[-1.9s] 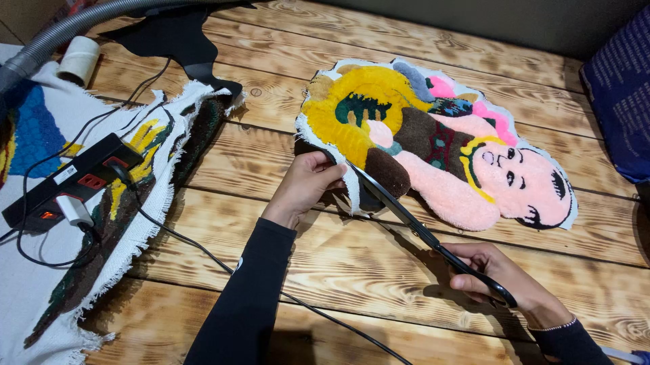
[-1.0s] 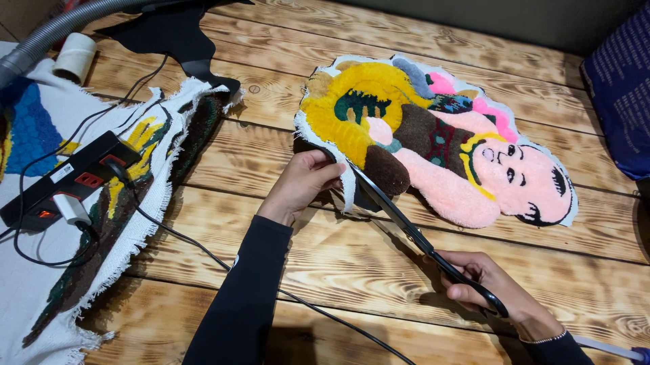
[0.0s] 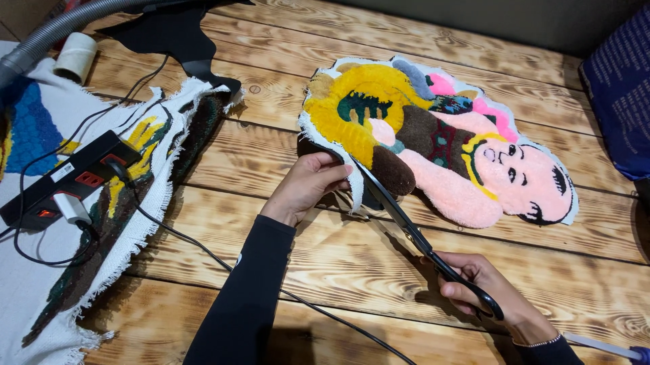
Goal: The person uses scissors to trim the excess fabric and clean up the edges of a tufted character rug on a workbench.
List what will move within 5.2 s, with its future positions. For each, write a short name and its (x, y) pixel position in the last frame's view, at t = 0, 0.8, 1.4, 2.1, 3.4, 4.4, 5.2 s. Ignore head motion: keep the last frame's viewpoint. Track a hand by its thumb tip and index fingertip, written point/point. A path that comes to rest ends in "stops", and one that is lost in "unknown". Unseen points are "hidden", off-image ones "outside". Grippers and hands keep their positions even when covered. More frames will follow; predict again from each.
large black scissors: (418, 240) (421, 238) (417, 233) (411, 236) (436, 263) (436, 268) (430, 266)
tufted character rug: (433, 140) (432, 139) (433, 140) (433, 142) (442, 138) stops
left hand: (349, 167)/(354, 165) (336, 156)/(338, 158) (339, 161)/(343, 153) (341, 163)/(345, 152) (380, 187)/(379, 180) (379, 191)/(378, 186) (372, 179)/(374, 179)
right hand: (440, 290)/(421, 262) (445, 292)/(430, 256) (424, 290)/(433, 246) (419, 295)/(431, 254) (442, 327)/(447, 291) (447, 336)/(447, 298) (437, 330)/(437, 302)

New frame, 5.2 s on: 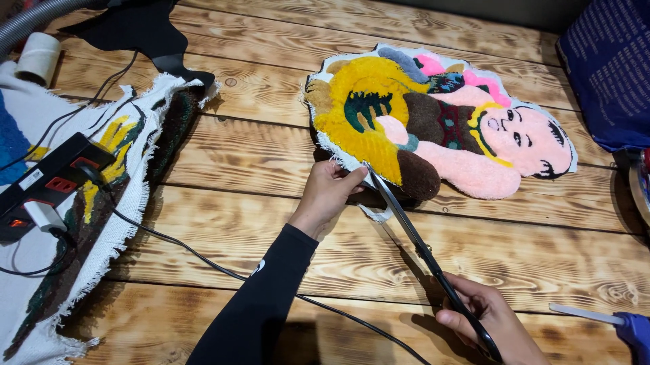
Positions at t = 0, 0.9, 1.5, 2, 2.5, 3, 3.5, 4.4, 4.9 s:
large black scissors: (425, 251) (432, 248) (439, 246) (439, 239) (433, 228) (431, 229) (423, 240) (428, 240) (447, 233)
left hand: (365, 169)/(367, 170) (362, 173)/(364, 171) (360, 174)/(361, 172) (356, 172)/(356, 166) (346, 170)/(346, 158) (343, 169)/(342, 157) (346, 168)/(347, 158) (343, 166)/(345, 165) (344, 161)/(346, 164)
right hand: (435, 313)/(433, 286) (452, 309)/(448, 274) (462, 305)/(457, 270) (460, 293)/(454, 258) (457, 280)/(444, 244) (459, 280)/(444, 247) (447, 287)/(432, 275) (452, 293)/(442, 264) (486, 274)/(472, 266)

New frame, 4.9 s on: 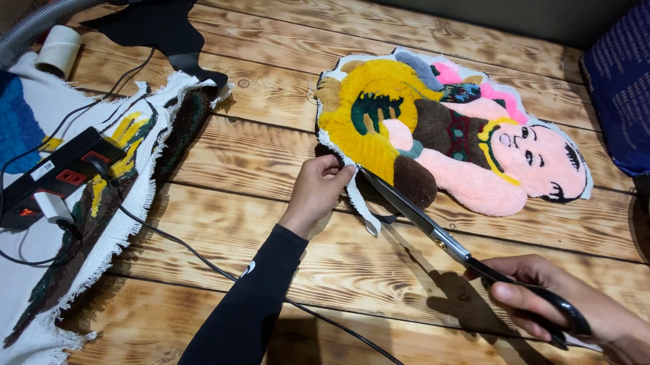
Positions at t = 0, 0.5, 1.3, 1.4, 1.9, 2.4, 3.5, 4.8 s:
large black scissors: (453, 246) (481, 213) (463, 193) (463, 191) (463, 184) (456, 181) (452, 189) (455, 231)
left hand: (353, 168)/(355, 171) (353, 172)/(356, 173) (351, 176)/(354, 173) (351, 177)/(352, 169) (353, 181)/(356, 172) (356, 181)/(358, 176) (353, 180)/(357, 175) (347, 176)/(351, 172)
right hand: (491, 291)/(477, 282) (538, 249)/(511, 237) (511, 225)/(488, 203) (508, 226)/(477, 198) (508, 214)/(469, 190) (509, 206)/(465, 188) (509, 208)/(467, 188) (511, 270)/(499, 267)

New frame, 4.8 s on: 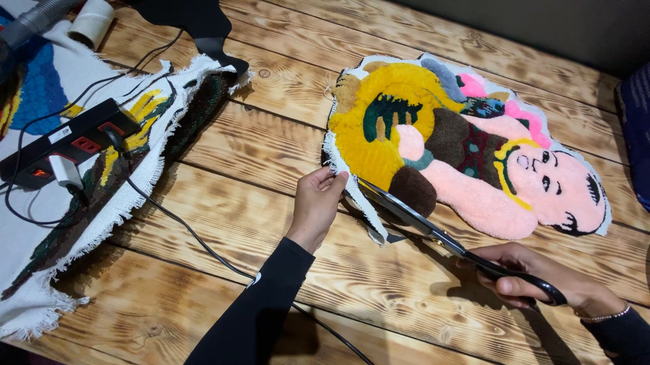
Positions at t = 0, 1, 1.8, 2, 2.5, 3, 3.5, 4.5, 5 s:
large black scissors: (449, 242) (408, 265) (407, 267) (410, 269) (408, 266) (408, 267) (399, 274) (389, 282) (397, 282)
left hand: (346, 173)/(351, 170) (349, 183)/(352, 172) (349, 186)/(351, 174) (349, 187)/(351, 173) (348, 186)/(352, 172) (350, 187)/(354, 173) (356, 189)/(360, 176) (359, 190)/(364, 175) (355, 176)/(358, 173)
right hand: (499, 289)/(489, 285) (417, 327)/(410, 288) (410, 325)/(406, 297) (408, 327)/(421, 294) (409, 325)/(423, 292) (420, 335)/(411, 300) (411, 331)/(394, 314) (389, 337)/(377, 323) (405, 340)/(390, 315)

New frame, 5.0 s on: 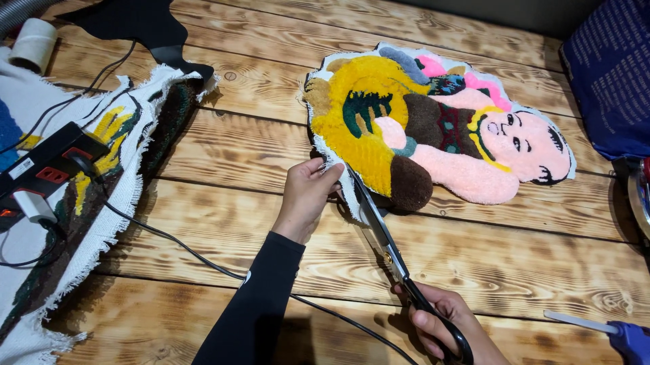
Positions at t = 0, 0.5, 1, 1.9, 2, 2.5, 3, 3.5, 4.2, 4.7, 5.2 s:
large black scissors: (397, 262) (403, 253) (408, 246) (404, 252) (404, 254) (412, 261) (415, 255) (414, 257) (415, 262) (417, 270) (436, 283)
tufted character rug: (435, 127) (434, 126) (435, 127) (434, 128) (434, 127) (437, 128) (437, 130) (438, 129) (439, 130) (440, 130) (449, 129)
left hand: (341, 166)/(343, 163) (341, 169)/(342, 163) (343, 170)/(343, 160) (342, 172)/(338, 161) (342, 172)/(334, 159) (352, 178)/(353, 169) (355, 180)/(357, 164) (355, 183)/(358, 165) (356, 188)/(360, 168) (351, 174)/(356, 171) (379, 188)/(383, 184)
right hand: (413, 314)/(395, 294) (414, 307)/(407, 286) (419, 301)/(415, 276) (410, 303)/(404, 281) (417, 309)/(407, 289) (428, 318)/(413, 291) (429, 305)/(420, 287) (424, 312)/(419, 299) (422, 315)/(417, 299) (436, 331)/(420, 303) (444, 339)/(437, 309)

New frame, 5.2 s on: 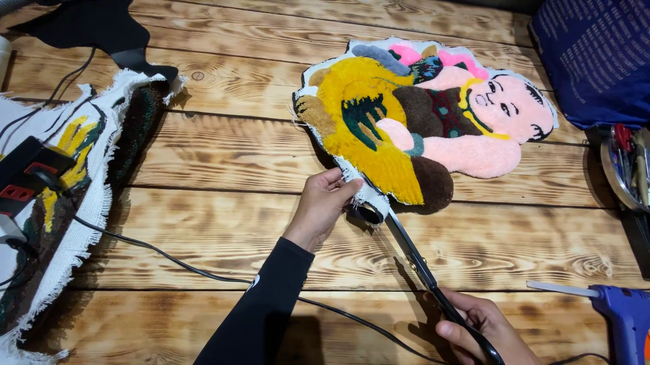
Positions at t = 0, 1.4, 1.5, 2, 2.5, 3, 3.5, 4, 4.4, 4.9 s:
large black scissors: (422, 270) (427, 262) (426, 260) (421, 264) (430, 262) (428, 256) (426, 254) (420, 251) (418, 251) (418, 258)
left hand: (360, 181)/(363, 177) (360, 186)/(363, 177) (360, 187)/(363, 177) (360, 186)/(363, 172) (356, 188)/(358, 167) (356, 188)/(357, 166) (354, 189)/(356, 168) (357, 188)/(360, 171) (358, 188)/(361, 169) (345, 161)/(353, 168)
right hand: (434, 324)/(426, 294) (439, 318)/(438, 290) (437, 316)/(437, 290) (427, 316)/(421, 293) (452, 320)/(446, 288) (442, 313)/(443, 286) (430, 317)/(441, 272) (420, 309)/(432, 265) (421, 306)/(435, 272) (424, 323)/(426, 281)

